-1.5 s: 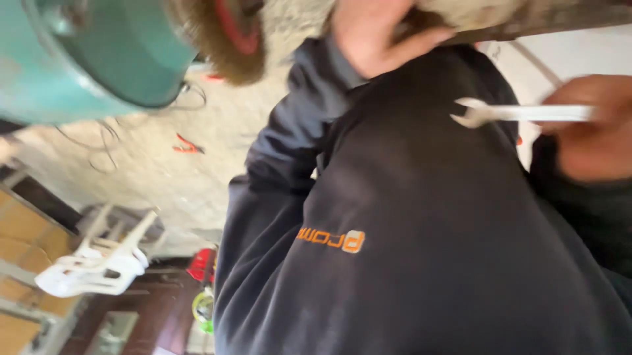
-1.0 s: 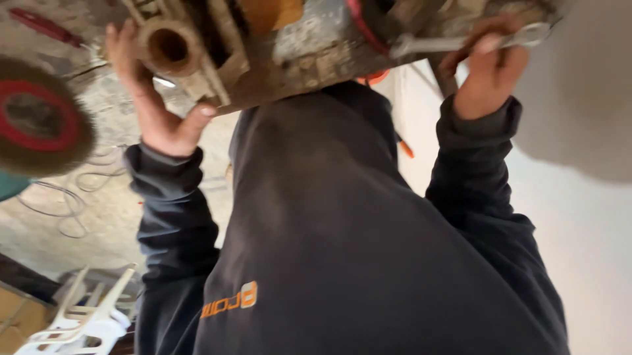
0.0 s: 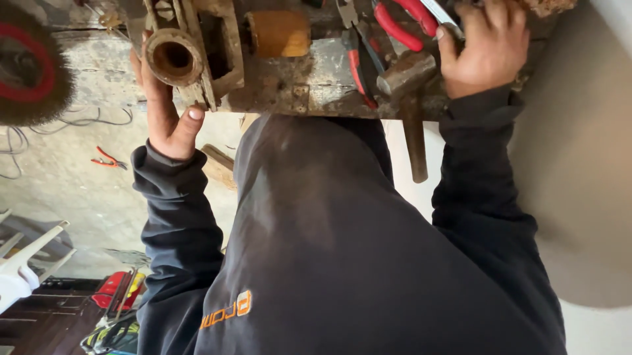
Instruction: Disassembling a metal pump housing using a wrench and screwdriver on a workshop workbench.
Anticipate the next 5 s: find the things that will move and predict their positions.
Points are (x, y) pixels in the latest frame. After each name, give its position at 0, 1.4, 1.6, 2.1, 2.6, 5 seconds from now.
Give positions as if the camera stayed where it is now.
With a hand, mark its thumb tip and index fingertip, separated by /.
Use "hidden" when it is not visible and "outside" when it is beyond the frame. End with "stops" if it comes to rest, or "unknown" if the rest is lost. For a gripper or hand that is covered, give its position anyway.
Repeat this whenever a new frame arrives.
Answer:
silver combination wrench: (441, 17) (482, 18) (471, 20) hidden hidden hidden
left hand: (202, 111)/(150, 49) (203, 115)/(142, 60) (204, 118)/(146, 60) (206, 144)/(158, 97) (229, 206)/(243, 195) (282, 192)/(291, 186)
right hand: (446, 29)/(464, 5) (472, 49)/(481, 47) (473, 53)/(494, 45) (376, 195)/(380, 191) (266, 231)/(269, 228) (310, 165)/(315, 162)

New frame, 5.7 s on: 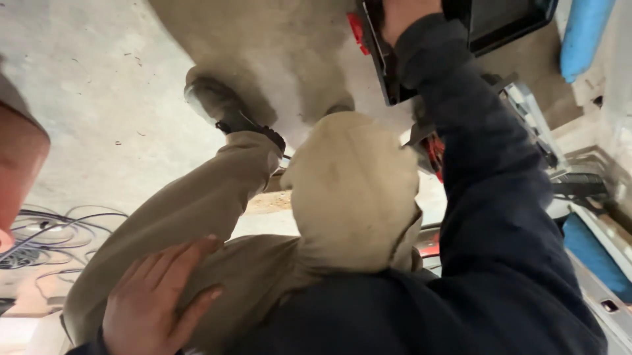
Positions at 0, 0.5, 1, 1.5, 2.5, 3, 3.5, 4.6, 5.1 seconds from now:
left hand: (217, 291)/(208, 240) (217, 286)/(212, 231) (234, 279)/(243, 218) (226, 272)/(231, 211) (228, 278)/(233, 214) (227, 275)/(225, 215) (224, 276)/(225, 214) (208, 276)/(206, 214) (206, 278)/(204, 217)

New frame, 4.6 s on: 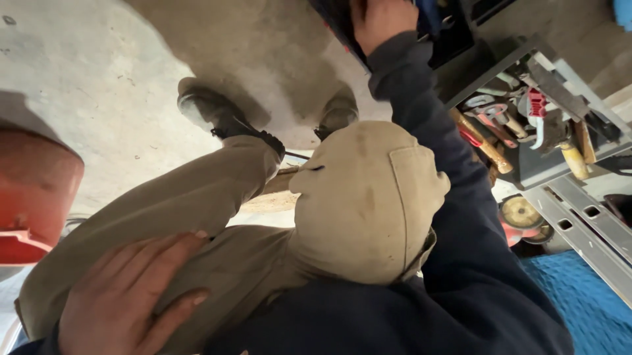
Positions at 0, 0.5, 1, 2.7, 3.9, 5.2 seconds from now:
left hand: (200, 295)/(193, 236) (200, 297)/(192, 238) (197, 298)/(191, 239) (208, 295)/(200, 238) (198, 333)/(182, 287) outside
right hand: (353, 1)/outside (350, 5)/outside outside outside outside outside

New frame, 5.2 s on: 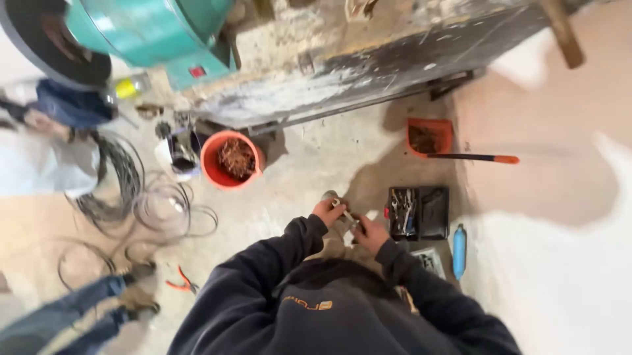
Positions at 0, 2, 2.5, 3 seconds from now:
silver combination wrench: (347, 214) outside outside outside
right hand: (353, 227)/(352, 214) outside outside outside

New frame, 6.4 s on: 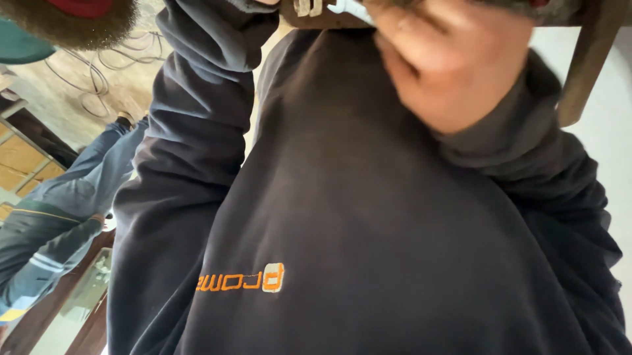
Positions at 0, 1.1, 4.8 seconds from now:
metal pump housing: (308, 8) hidden outside
silver combination wrench: (357, 11) (339, 60) hidden
left hand: outside (308, 17)/outside (303, 4)/outside
right hand: (403, 41)/(375, 15) (333, 87)/(342, 36) outside

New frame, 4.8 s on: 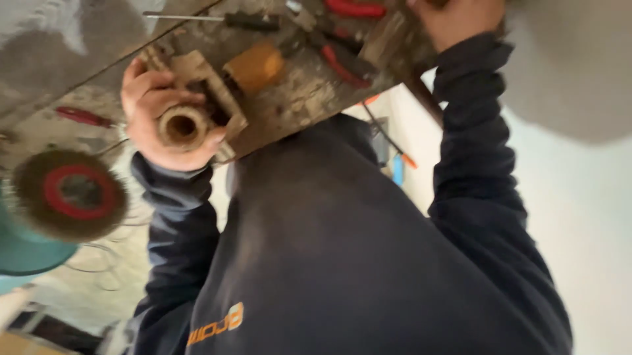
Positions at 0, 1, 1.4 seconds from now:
metal pump housing: (193, 104) (183, 114) (180, 128)
left hand: (226, 131)/(184, 96) (233, 135)/(199, 114) (276, 164)/(256, 159)

